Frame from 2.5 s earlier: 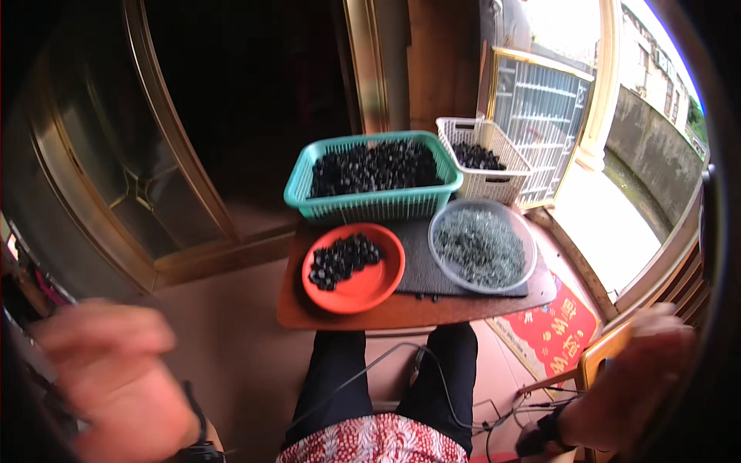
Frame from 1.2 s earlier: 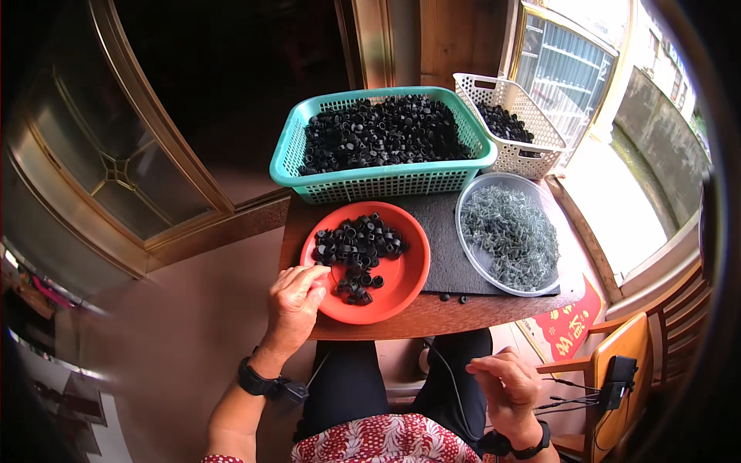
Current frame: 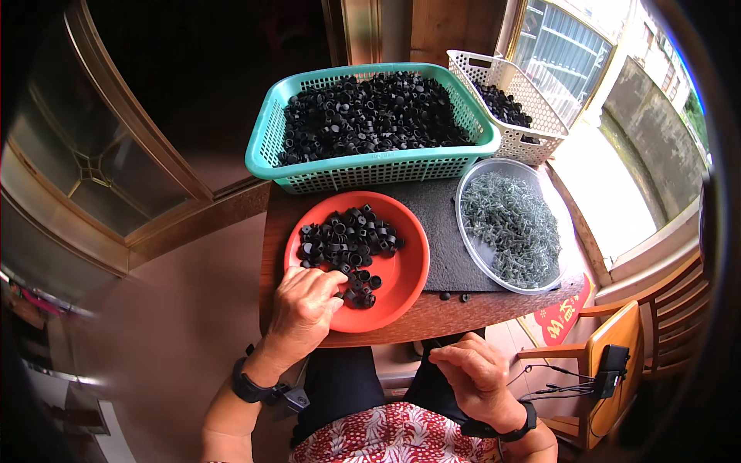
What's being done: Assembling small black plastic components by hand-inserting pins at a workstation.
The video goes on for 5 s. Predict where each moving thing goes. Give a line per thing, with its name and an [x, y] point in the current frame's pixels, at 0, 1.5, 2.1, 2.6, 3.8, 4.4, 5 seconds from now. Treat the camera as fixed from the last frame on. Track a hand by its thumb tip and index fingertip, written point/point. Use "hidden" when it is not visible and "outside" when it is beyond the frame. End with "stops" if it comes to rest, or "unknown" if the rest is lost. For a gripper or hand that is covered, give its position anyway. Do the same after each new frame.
small black plastic wheel cap: hidden [411, 336] [399, 355] [400, 367] [419, 374] [423, 370] [434, 368]
left hand: [337, 302]/[344, 283] [410, 339]/[409, 322] [400, 358]/[399, 341] [401, 371]/[398, 354] [421, 377]/[415, 365] [426, 371]/[420, 361] [432, 372]/[430, 358]
right hand: [441, 362]/[441, 354] [432, 336]/[439, 321] [600, 348]/[575, 286] [635, 285]/[609, 234] [487, 267]/[489, 262] [507, 258]/[502, 251] [490, 345]/[487, 337]

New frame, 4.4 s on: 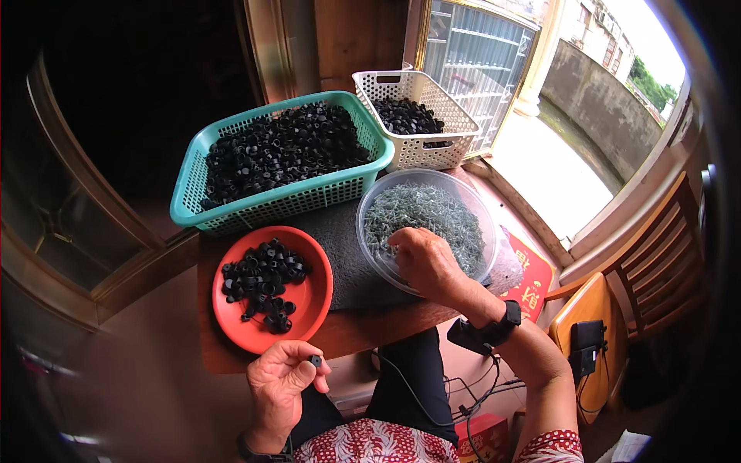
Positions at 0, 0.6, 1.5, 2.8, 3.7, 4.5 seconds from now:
small black plastic wheel cap: [315, 361] [322, 358] [329, 374] [332, 375] [335, 376] [340, 377]
small metal pin: hidden [357, 320] hidden [340, 372] [342, 374] [349, 378]
left hand: [313, 360]/[315, 354] [316, 360]/[320, 350] [325, 377]/[327, 362] [331, 379]/[330, 364] [332, 380]/[332, 368] [341, 382]/[337, 368]
right hand: [404, 252]/[397, 246] [370, 332]/[367, 324] unknown

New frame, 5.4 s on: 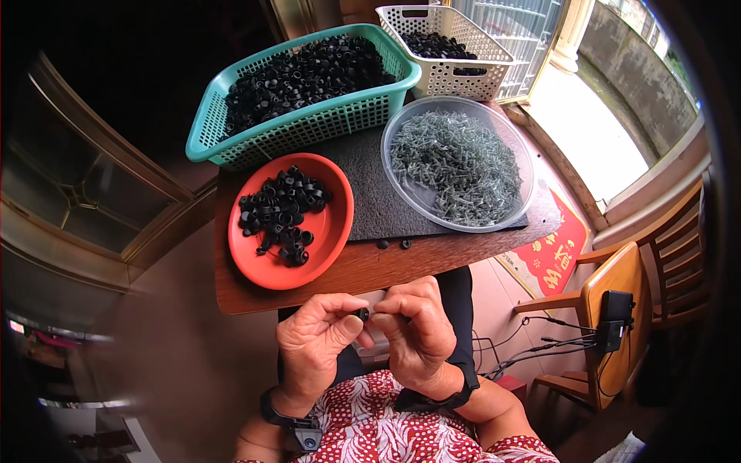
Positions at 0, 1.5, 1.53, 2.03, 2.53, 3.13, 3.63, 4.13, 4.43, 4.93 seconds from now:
small black plastic wheel cap: [362, 314] [362, 317] [362, 317] [340, 316] [279, 301] [278, 298] [315, 289] [332, 290] [331, 294] [344, 299]
small metal pin: [370, 315] hidden hidden hidden [288, 299] [285, 295] [324, 284] [342, 285] [341, 290] [354, 298]
small black plastic wheel cap: hidden hidden hidden hidden hidden [296, 257] [335, 297] [345, 301] [347, 301] [362, 302]
left hand: [363, 320]/[359, 303] [364, 320]/[361, 309] [364, 320]/[362, 310] [339, 317]/[340, 304] [271, 303]/[278, 293] [268, 299]/[277, 291] [308, 288]/[313, 278] [330, 288]/[325, 277] [328, 295]/[325, 283] [340, 301]/[336, 289]
right hand: [371, 316]/[385, 306] [369, 320]/[374, 307] [369, 321]/[374, 308] [351, 320]/[349, 309] [327, 255]/[318, 240] [305, 267]/[288, 244] [337, 311]/[339, 286] [349, 313]/[352, 290] [345, 319]/[354, 289] [358, 316]/[363, 289]

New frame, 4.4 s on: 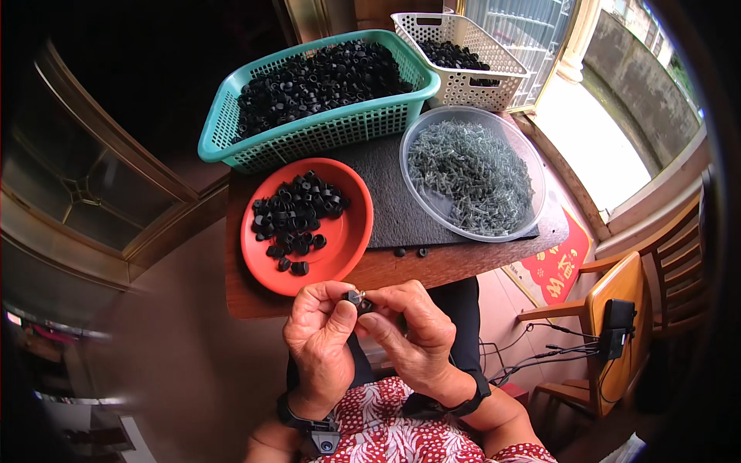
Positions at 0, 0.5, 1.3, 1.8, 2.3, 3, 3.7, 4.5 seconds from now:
small black plastic wheel cap: [352, 299] [365, 304] [372, 312] [379, 314] [385, 313] [388, 313] [389, 314] hidden
small metal pin: [361, 295] [374, 303] [385, 312] hidden hidden hidden hidden hidden
small black plastic wheel cap: [366, 306] [381, 307] [397, 306] [390, 312] [397, 313] [397, 314] [397, 314] [398, 322]
left hand: [350, 299]/[345, 288] [362, 305]/[356, 293] [376, 316]/[369, 302] [384, 316]/[375, 303] [386, 318]/[381, 305] [386, 316]/[383, 308] [383, 317]/[384, 308] [393, 328]/[386, 315]
right hand: [363, 323]/[374, 294] [377, 321]/[383, 294] [406, 316]/[401, 288] [394, 326]/[398, 299] [413, 315]/[398, 299] [408, 317]/[399, 301] [404, 323]/[402, 302] [398, 334]/[404, 313]

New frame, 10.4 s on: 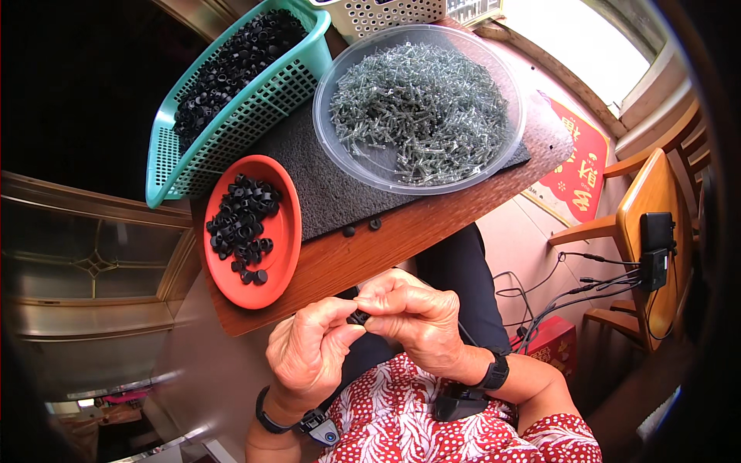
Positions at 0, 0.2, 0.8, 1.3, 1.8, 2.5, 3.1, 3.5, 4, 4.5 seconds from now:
small black plastic wheel cap: [352, 318] [352, 320] [355, 326] hidden hidden hidden hidden [374, 335] [363, 323] hidden
small black plastic wheel cap: [361, 317] [361, 317] [364, 326] [366, 332] [365, 339] [370, 338] [369, 339] [378, 329] [368, 319] hidden
left hand: [361, 324]/[343, 306] [364, 326]/[340, 305] [366, 336]/[345, 318] [372, 343]/[352, 329] [374, 347]/[352, 331] [383, 353]/[351, 331] [381, 348]/[353, 329] [385, 348]/[357, 328] [355, 328]/[347, 321] [272, 313]/[271, 304]

